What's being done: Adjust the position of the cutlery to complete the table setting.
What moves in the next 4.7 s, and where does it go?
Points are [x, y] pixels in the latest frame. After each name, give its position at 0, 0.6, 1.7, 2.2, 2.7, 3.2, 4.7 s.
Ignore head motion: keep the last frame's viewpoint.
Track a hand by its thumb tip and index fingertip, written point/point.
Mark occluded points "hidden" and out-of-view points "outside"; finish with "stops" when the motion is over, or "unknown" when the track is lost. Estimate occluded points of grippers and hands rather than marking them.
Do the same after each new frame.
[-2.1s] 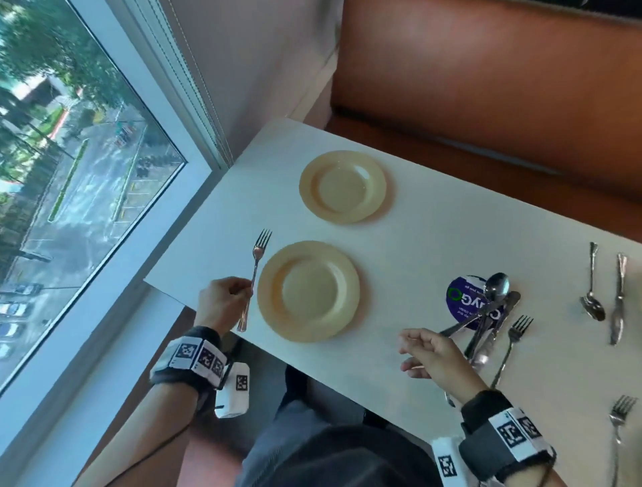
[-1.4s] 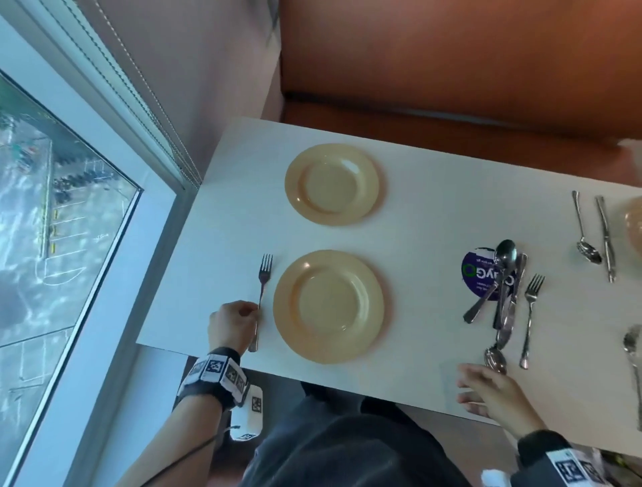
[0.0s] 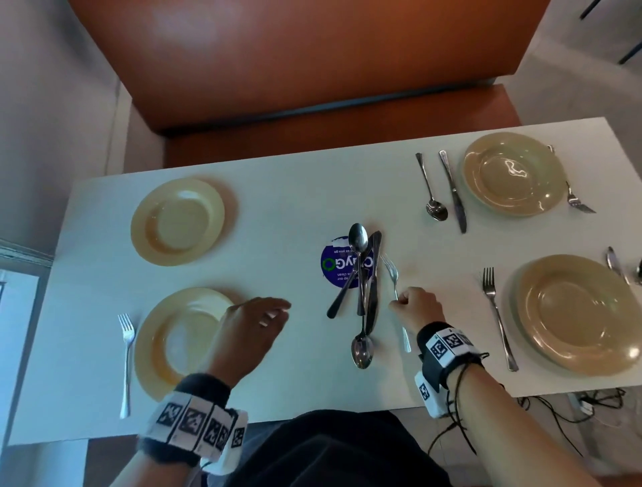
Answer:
silver fork: [398, 301] [270, 284] [125, 221] stops
silver table knife: [361, 283] hidden hidden hidden hidden hidden [346, 268]
silver spoon: [349, 271] [349, 271] [349, 271] [349, 271] [349, 271] [349, 271] [370, 291]
left hand: [284, 317]/[292, 312] [237, 281]/[251, 277] [116, 236]/[115, 238] [147, 260]/[149, 242] [152, 254]/[156, 243] [252, 289]/[258, 284] [340, 284]/[338, 276]
right hand: [394, 307]/[399, 312] [281, 290]/[278, 290] [292, 414]/[294, 391] [303, 415]/[307, 405] [320, 415]/[321, 409] [356, 302]/[352, 303] [370, 312]/[372, 318]

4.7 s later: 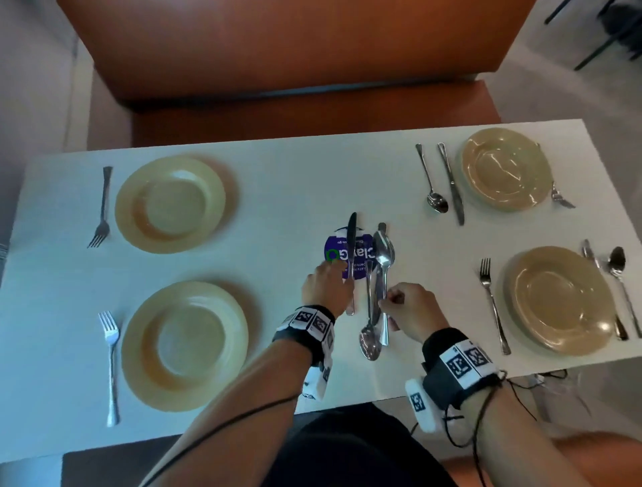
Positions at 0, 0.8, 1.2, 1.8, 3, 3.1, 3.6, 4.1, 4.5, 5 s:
silver table knife: [351, 259] [301, 291] [268, 324] [268, 341] [267, 324] [266, 324] [266, 324] [264, 331] stops
silver spoon: [384, 283] [348, 300] [314, 328] [295, 340] [285, 327] stops
left hand: [350, 276]/[346, 268] [305, 320]/[302, 298] [272, 359]/[270, 336] [265, 409]/[261, 390] [268, 380]/[260, 367] [268, 379]/[260, 367] [269, 379]/[259, 367] [271, 381]/[262, 371] [352, 354]/[344, 343] [369, 342]/[362, 333]
right hand: [385, 304]/[387, 311] [355, 317]/[357, 318] [317, 346]/[320, 344] [299, 360]/[299, 360] [283, 348]/[287, 346] [283, 348]/[287, 346] [283, 349]/[288, 347] [309, 338]/[309, 338] [388, 303]/[385, 302] [392, 275]/[390, 274]

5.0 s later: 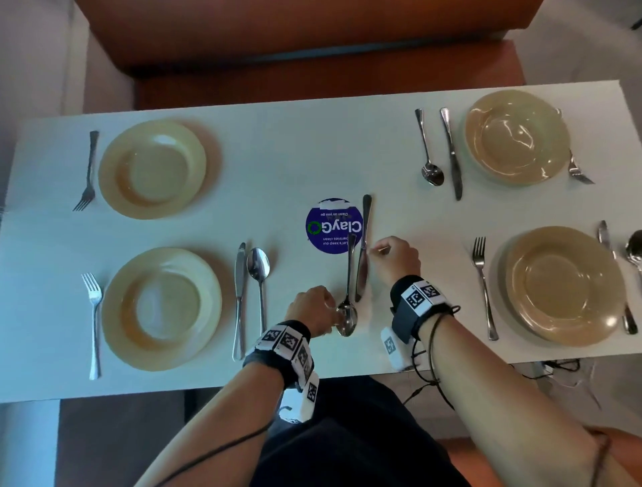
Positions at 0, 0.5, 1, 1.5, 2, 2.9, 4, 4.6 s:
silver table knife: [363, 247] [362, 246] [352, 242] [255, 200] [234, 180] [226, 171] [222, 160] [222, 160]
silver spoon: [348, 288] [327, 277] [239, 242] [170, 195] [166, 169] [181, 170] [248, 171] [250, 166]
left hand: [342, 317]/[335, 308] [316, 311]/[318, 296] [230, 287]/[235, 269] [168, 233]/[170, 219] [158, 207]/[163, 193] [171, 206]/[176, 190] [226, 189]/[236, 186] [228, 186]/[231, 184]
right hand: [372, 250]/[371, 249] [358, 240]/[368, 240] [344, 240]/[349, 243] [245, 199]/[250, 197] [223, 177]/[230, 176] [210, 169]/[227, 171] [313, 223]/[311, 232] [310, 212]/[307, 220]

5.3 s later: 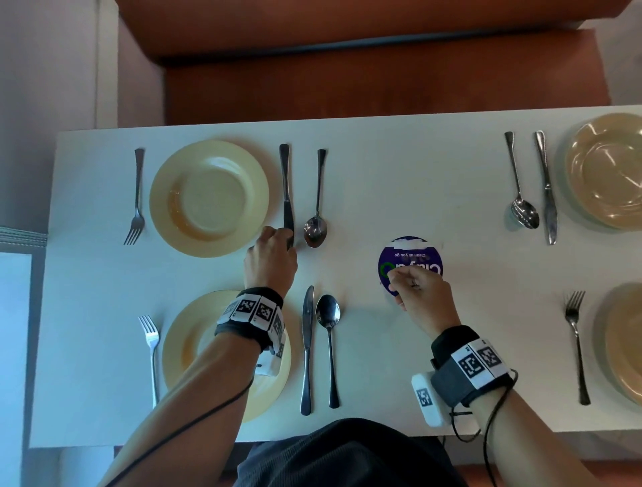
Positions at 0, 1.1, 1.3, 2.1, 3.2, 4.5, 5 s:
silver fork: [137, 197] [137, 197] [137, 197] [136, 194] [150, 191] stops
silver spoon: [318, 200] [318, 200] [316, 200] [309, 198] [283, 189] [283, 189] [290, 194]
yellow plate: [210, 198] [210, 198] [210, 198] [210, 198] [210, 198] [212, 185] [212, 185]
left hand: [289, 247]/[291, 237] [226, 260]/[205, 230] [222, 267]/[206, 237] [132, 216]/[118, 203] [144, 215]/[142, 201] [149, 197]/[137, 188] [148, 216]/[148, 204]
right hand: [394, 277]/[390, 279] [325, 212]/[331, 202] [315, 206]/[323, 191] [315, 207]/[314, 185] [286, 199]/[287, 185] [285, 188]/[291, 174] [305, 194]/[310, 181]

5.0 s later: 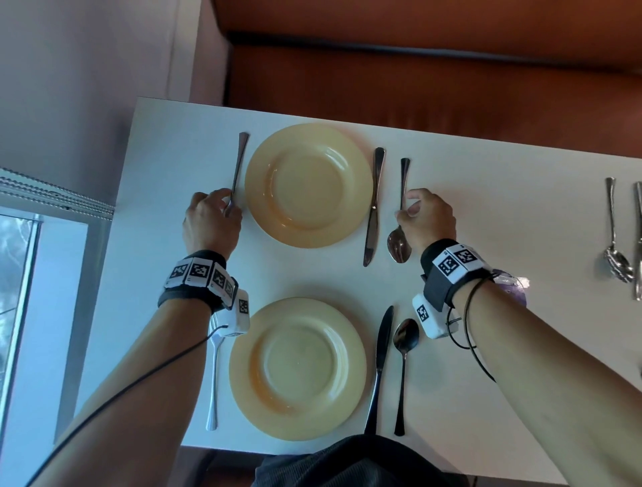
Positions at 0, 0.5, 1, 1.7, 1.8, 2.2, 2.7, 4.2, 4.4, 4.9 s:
left hand: [233, 206]/[233, 193] [241, 204]/[242, 195] [240, 206]/[229, 195] [240, 208]/[230, 201] [239, 208]/[229, 201] [239, 208]/[230, 202] [239, 209]/[230, 202] [240, 208]/[230, 203] [240, 208]/[230, 203] [233, 218]/[218, 207]
right hand: [401, 210]/[405, 196] [399, 207]/[402, 192] [393, 204]/[397, 189] [390, 204]/[393, 187] stops

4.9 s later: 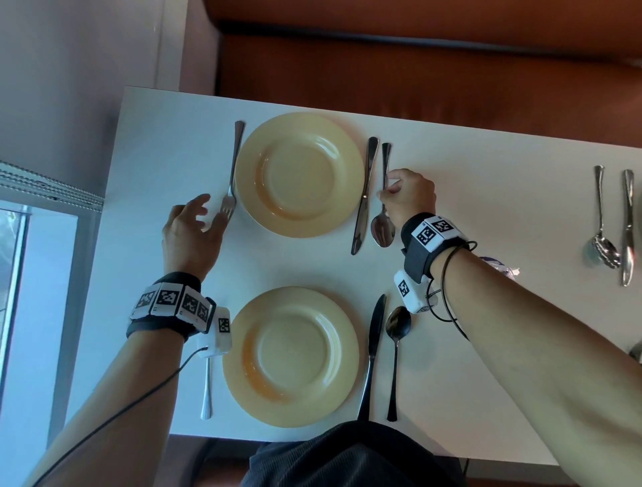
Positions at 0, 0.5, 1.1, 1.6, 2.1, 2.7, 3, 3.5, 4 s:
left hand: [224, 207]/[209, 197] [184, 337]/[178, 320] [212, 409]/[203, 386] [208, 402]/[209, 377] [209, 392]/[210, 370] [207, 391]/[207, 369] [230, 388]/[212, 365] [230, 383]/[210, 358] [226, 383]/[212, 359]
right hand: [380, 190]/[387, 176] [427, 255]/[434, 244] [440, 446]/[438, 443] outside outside [390, 457]/[386, 452] [383, 417]/[380, 403] [366, 392]/[374, 369] [368, 385]/[374, 364]

